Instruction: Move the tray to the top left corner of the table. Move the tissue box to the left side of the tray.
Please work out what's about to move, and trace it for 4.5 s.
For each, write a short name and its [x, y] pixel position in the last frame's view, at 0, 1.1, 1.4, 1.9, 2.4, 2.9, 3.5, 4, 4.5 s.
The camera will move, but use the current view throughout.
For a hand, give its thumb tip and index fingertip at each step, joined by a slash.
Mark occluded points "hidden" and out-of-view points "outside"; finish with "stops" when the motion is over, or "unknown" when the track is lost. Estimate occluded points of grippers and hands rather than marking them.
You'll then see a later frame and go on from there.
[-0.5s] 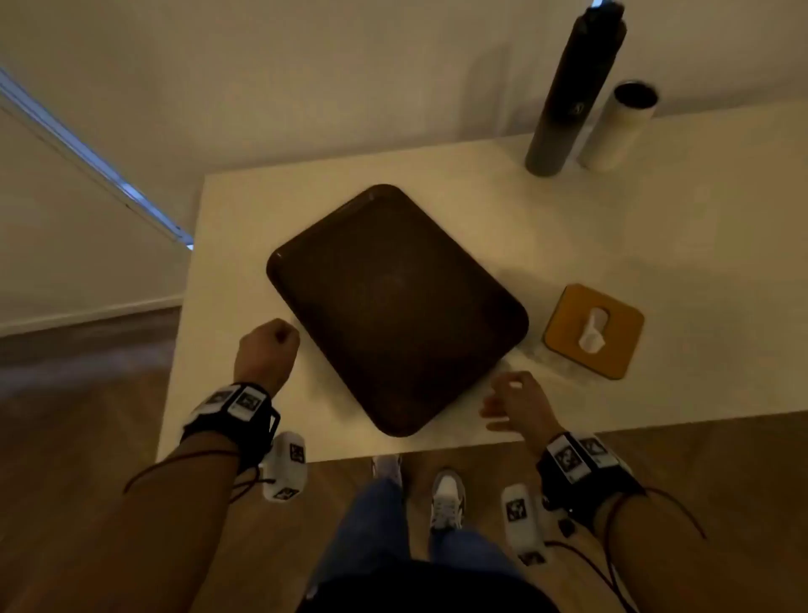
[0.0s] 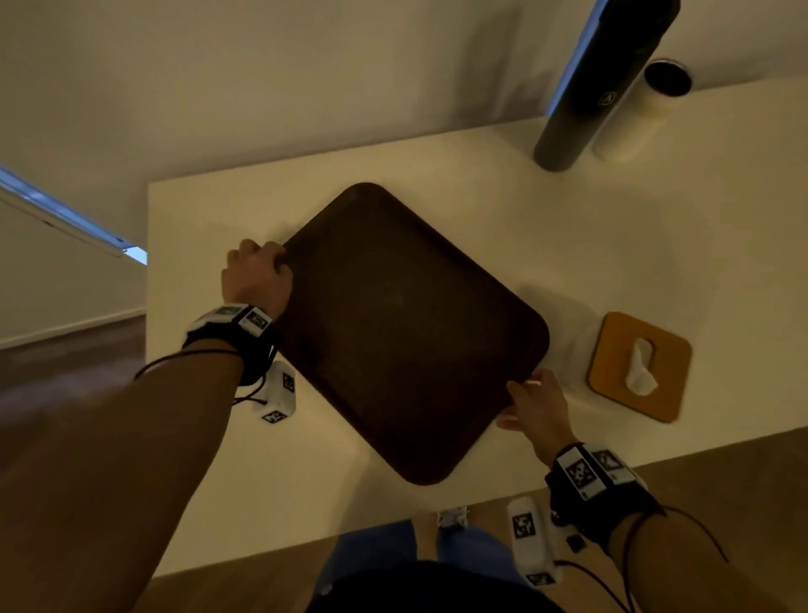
dark brown tray: [401, 331] [400, 226] [399, 218] [400, 213] [401, 209] stops
tissue box with orange lid: [639, 367] [639, 367] [639, 367] [639, 367] [639, 367] [639, 367] [642, 367] [579, 342] [318, 258]
left hand: [282, 268]/[279, 254] [278, 231]/[281, 215] [278, 233]/[282, 213] [278, 228]/[280, 207] [275, 222]/[268, 206] [421, 257]/[426, 245] [609, 367]/[588, 346] [542, 346]/[524, 328] [279, 272]/[291, 271]
right hand: [510, 382]/[516, 376] [508, 188]/[523, 183] [503, 172]/[518, 166] [505, 169]/[517, 162] [499, 158]/[516, 142] [597, 227]/[596, 218] [678, 372]/[682, 357] [617, 344]/[613, 327] [354, 251]/[365, 237]

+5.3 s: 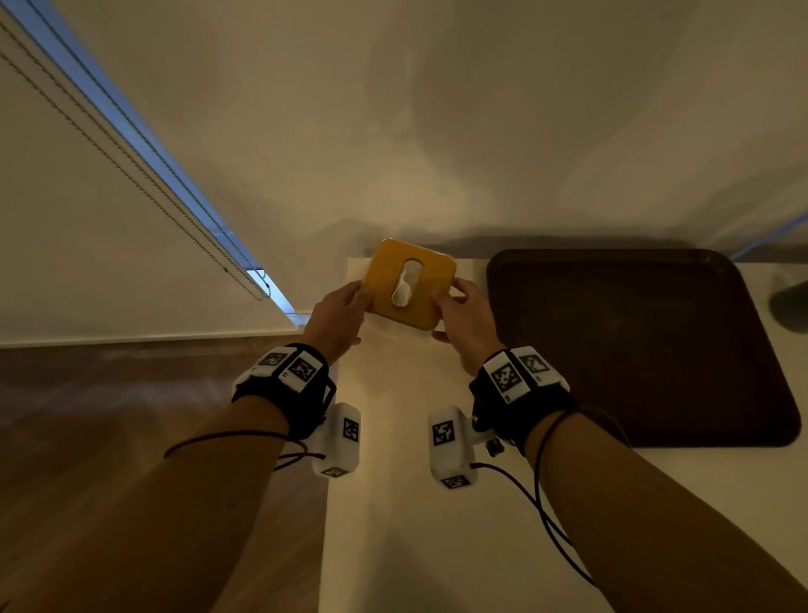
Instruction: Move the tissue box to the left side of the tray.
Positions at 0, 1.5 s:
tissue box with orange lid: [408, 284] [388, 279]
left hand: [370, 289]/[378, 292] [355, 286]/[355, 281]
right hand: [437, 288]/[447, 278] [422, 290]/[428, 262]

